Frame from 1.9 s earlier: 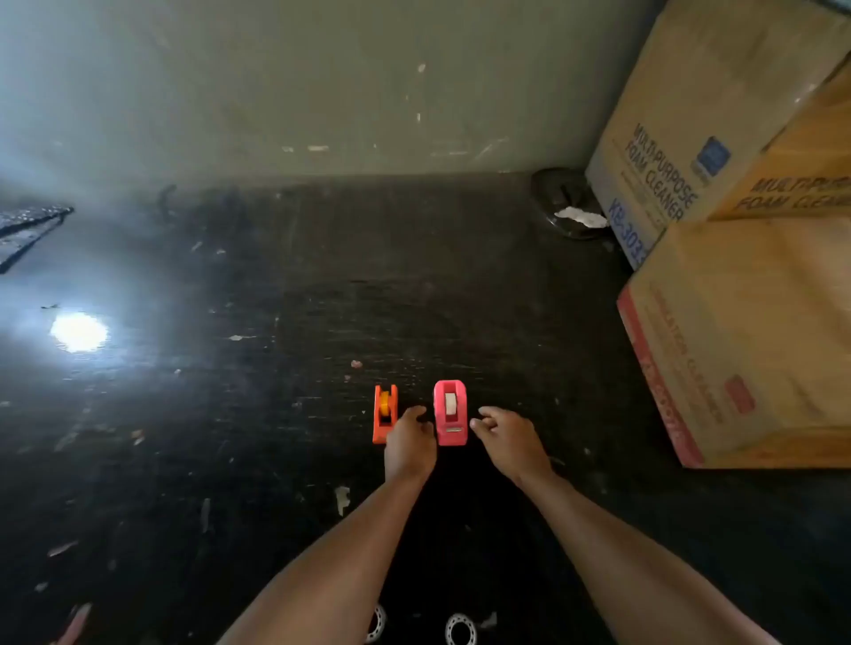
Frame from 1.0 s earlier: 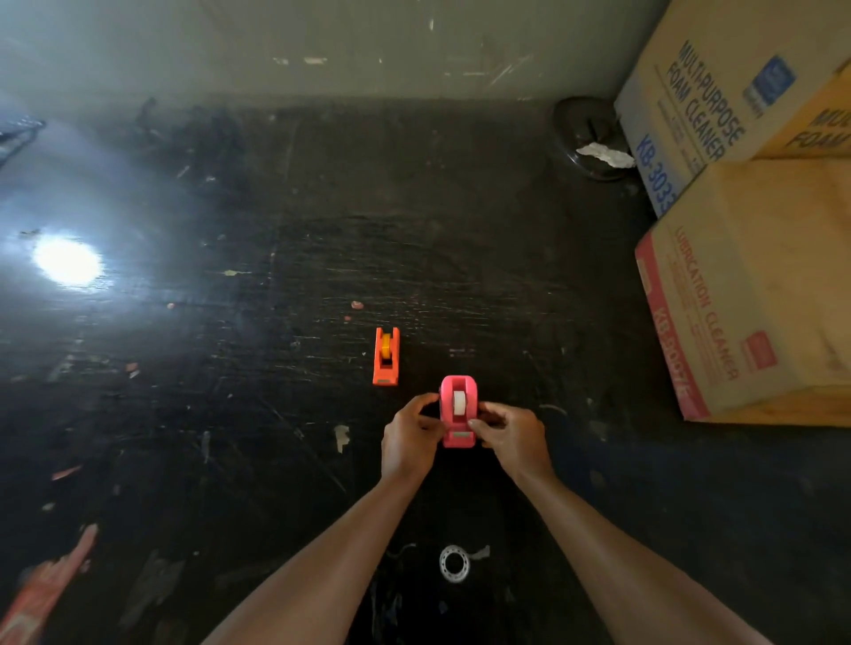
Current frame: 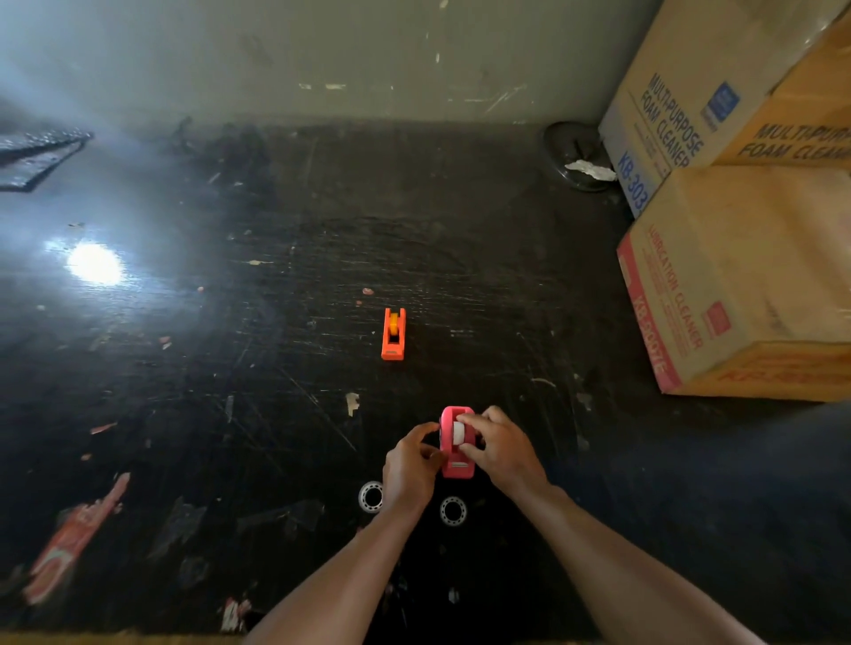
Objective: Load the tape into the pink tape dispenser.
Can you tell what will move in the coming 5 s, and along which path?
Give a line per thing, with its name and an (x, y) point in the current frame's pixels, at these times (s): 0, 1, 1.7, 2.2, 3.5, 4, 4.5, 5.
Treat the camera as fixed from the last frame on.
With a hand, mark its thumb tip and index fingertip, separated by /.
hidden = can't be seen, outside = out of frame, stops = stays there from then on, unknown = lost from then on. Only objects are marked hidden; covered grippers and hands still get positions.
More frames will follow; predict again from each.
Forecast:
white tape roll: (459, 432) (463, 453) (515, 496) (516, 509) (519, 509) hidden hidden hidden
clear tape roll: (453, 511) (453, 511) (453, 511) (453, 511) (446, 502) (464, 480) (466, 474) (459, 465)
small clear plastic spool: hidden (453, 452) (440, 476) (437, 487) (432, 494) (451, 481) hidden hidden
left hand: (440, 451)/(436, 422) (451, 452)/(460, 451) (427, 473)/(433, 470) (423, 485)/(428, 481) (418, 492)/(425, 491) (443, 481)/(453, 481) (449, 473)/(454, 475) (446, 464)/(453, 464)
right hand: (460, 441)/(460, 410) (465, 462)/(460, 433) (513, 512)/(521, 483) (494, 523)/(509, 483) (440, 517)/(444, 489) (456, 500)/(463, 461) (459, 495)/(460, 456) (454, 482)/(466, 449)

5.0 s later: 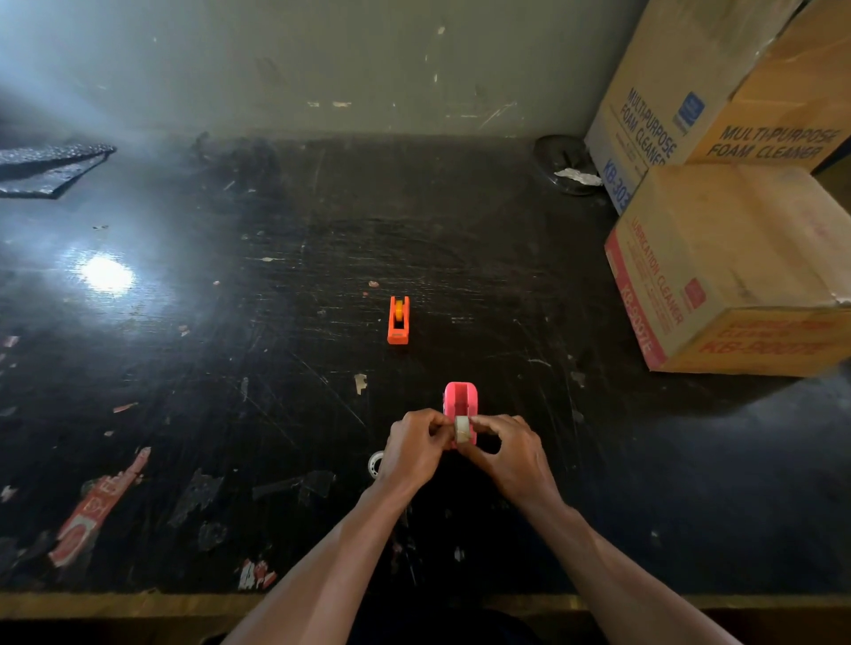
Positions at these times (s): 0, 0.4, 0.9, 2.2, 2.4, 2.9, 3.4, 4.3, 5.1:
clear tape roll: (463, 430) (461, 409) stops
left hand: (450, 428)/(456, 428) (449, 408)/(454, 406) (452, 406)/(454, 402) (445, 411)/(457, 390) (446, 414)/(457, 392) (447, 413)/(457, 390) (444, 411)/(455, 388) (441, 411)/(455, 387) (415, 383)/(396, 358)
right hand: (458, 440)/(468, 415) (460, 423)/(464, 406) (461, 417)/(459, 414) (465, 409)/(462, 396) (467, 405)/(463, 395) (473, 413)/(464, 410) (474, 430)/(465, 423) (466, 445)/(455, 437) (439, 434)/(486, 408)

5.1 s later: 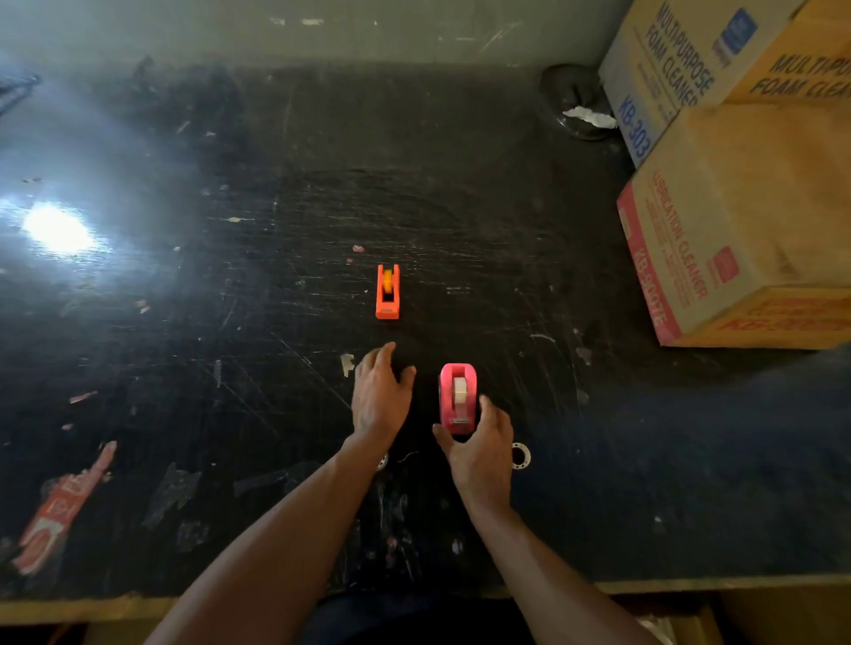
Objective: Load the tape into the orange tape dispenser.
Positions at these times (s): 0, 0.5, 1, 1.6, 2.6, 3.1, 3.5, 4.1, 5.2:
pink tape dispenser: (457, 399) (456, 367) (457, 280) stops
orange tape dispenser: (387, 294) (387, 294) (387, 294) (387, 294) (403, 364) (413, 424) (438, 426) (435, 415) (458, 421)
orange dispenser side piece: hidden hidden hidden hidden (394, 363) (402, 421) (363, 402) (354, 373) (352, 386)
clear tape roll: (460, 390) (459, 360) (460, 275) stops
yellow tape roll: (387, 281) (387, 281) (387, 281) (387, 281) (401, 346) (411, 407) (431, 411) (428, 399) (401, 411)
left hand: (408, 366)/(386, 337) (399, 360)/(362, 326) (399, 360)/(363, 328) (368, 315)/(353, 297) (387, 356)/(387, 333) (395, 420)/(396, 398) (368, 406)/(361, 385) (387, 399)/(372, 374) (409, 418)/(406, 389)
right hand: (435, 424)/(486, 393) (436, 384)/(474, 367) (438, 297)/(474, 284) (420, 327)/(436, 318) (407, 357)/(412, 348) (421, 421)/(421, 407) (439, 425)/(440, 409) (435, 412)/(436, 396) (463, 418)/(463, 403)

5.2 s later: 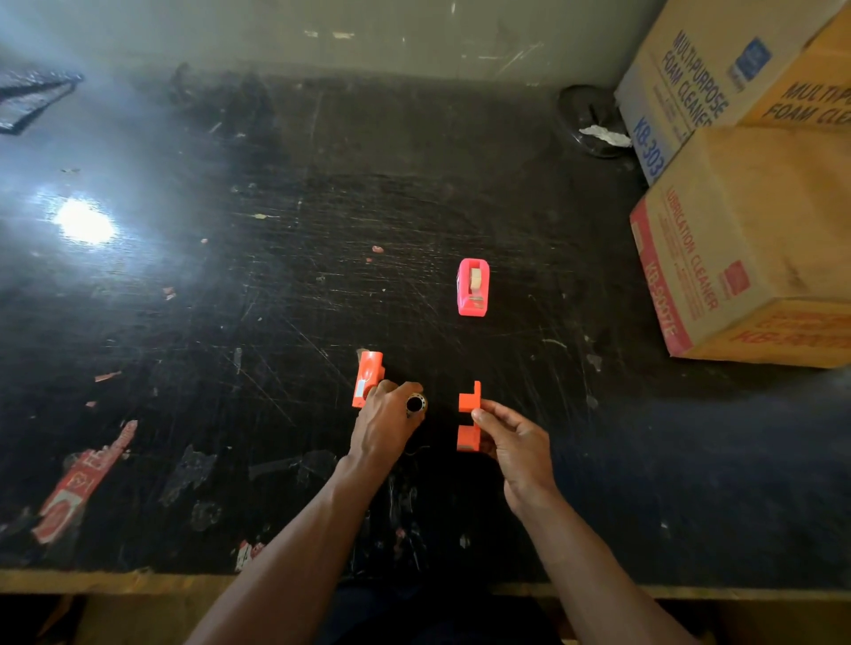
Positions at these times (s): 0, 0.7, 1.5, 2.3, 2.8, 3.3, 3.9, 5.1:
orange tape dispenser: (471, 416) (472, 434) (463, 447) (466, 443) (477, 433) (469, 422) (461, 406) (467, 415)
orange dispenser side piece: (368, 378) (368, 378) (368, 378) (368, 378) (368, 378) (371, 368) (377, 372) (432, 400)
clear tape roll: hidden (386, 447) (442, 426) (463, 423) (474, 415) (465, 405) (456, 391) (463, 398)
left hand: (422, 412)/(420, 384) (395, 461)/(388, 423) (441, 441)/(435, 413) (436, 431)/(423, 400) (423, 416)/(406, 375) (386, 392)/(361, 358) (372, 388)/(370, 362) (431, 416)/(421, 376)
right hand: (477, 412)/(476, 399) (475, 431)/(477, 416) (467, 443)/(464, 428) (473, 440)/(471, 426) (482, 430)/(482, 417) (473, 418)/(474, 406) (466, 403)/(466, 391) (471, 412)/(469, 398)

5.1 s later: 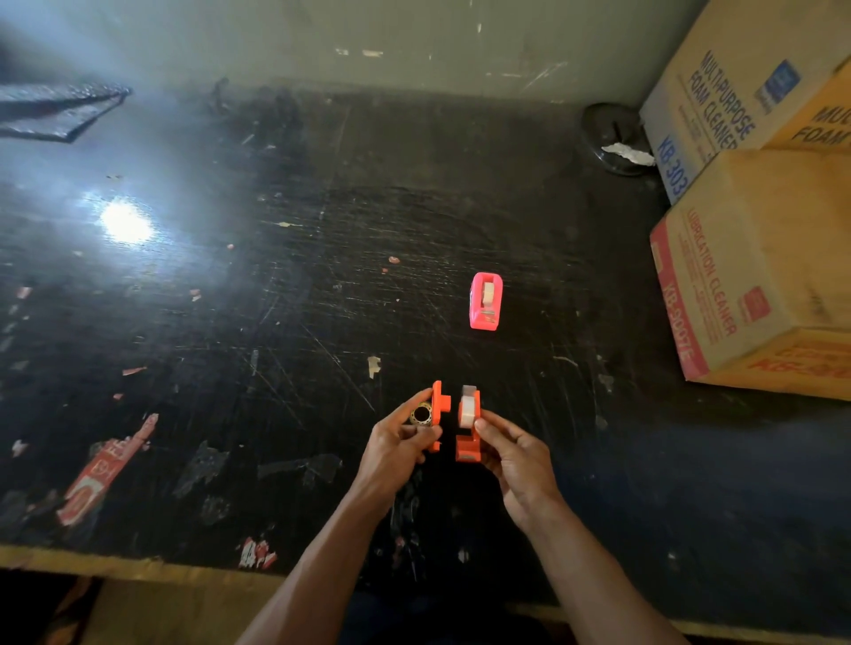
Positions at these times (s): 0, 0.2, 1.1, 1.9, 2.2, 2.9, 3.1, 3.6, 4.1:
orange tape dispenser: (471, 428) (474, 431) (462, 439) (455, 455) stops
orange dispenser side piece: (437, 411) (451, 422) (451, 434) hidden hidden hidden hidden hidden hidden
clear tape roll: (468, 411) (471, 413) (461, 419) (455, 439) (455, 438) (455, 442) (457, 444) (458, 439) (461, 438)
left hand: (435, 428)/(428, 387) (447, 438)/(441, 395) (448, 446)/(445, 404) (438, 462)/(440, 422) (438, 463)/(449, 415) (440, 464)/(453, 420) (442, 462)/(452, 418) (443, 459)/(452, 417) (452, 459)/(454, 417)
right hand: (475, 426)/(474, 412) (480, 429)/(478, 415) (472, 435)/(468, 421) (463, 453)/(463, 442) (467, 450)/(465, 431) (458, 421)/(455, 416) (461, 431)/(457, 427) (458, 450)/(458, 447) (468, 466)/(469, 463)

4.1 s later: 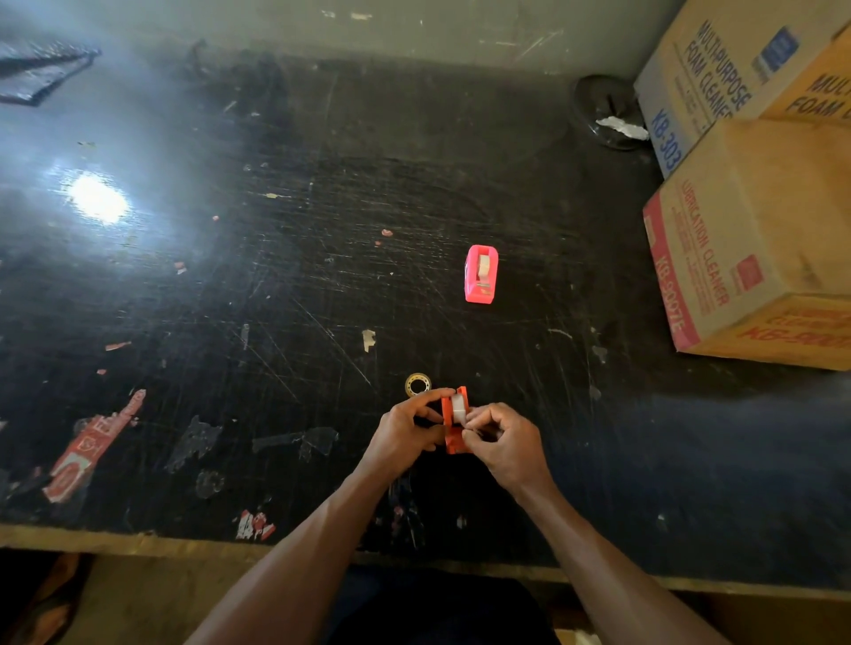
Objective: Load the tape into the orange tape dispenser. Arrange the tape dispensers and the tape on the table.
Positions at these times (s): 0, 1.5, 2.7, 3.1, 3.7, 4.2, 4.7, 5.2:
orange tape dispenser: (456, 423) (458, 422) (457, 422) (460, 413) (431, 275) (434, 264) stops
clear tape roll: (459, 408) (458, 409) (459, 409) (460, 400) (435, 265) (437, 254) stops
left hand: (450, 429)/(451, 388) (448, 429)/(451, 388) (414, 392)/(409, 349) (379, 336)/(363, 305) (379, 362)/(364, 330) (380, 366)/(363, 331) (382, 362)/(360, 328) (420, 445)/(381, 400)
right hand: (466, 435)/(467, 431) (475, 474)/(464, 457) (438, 452)/(482, 416) (441, 425)/(472, 407) (416, 283)/(441, 279) (417, 270)/(450, 266) (431, 344)/(471, 325) (511, 480)/(560, 450)

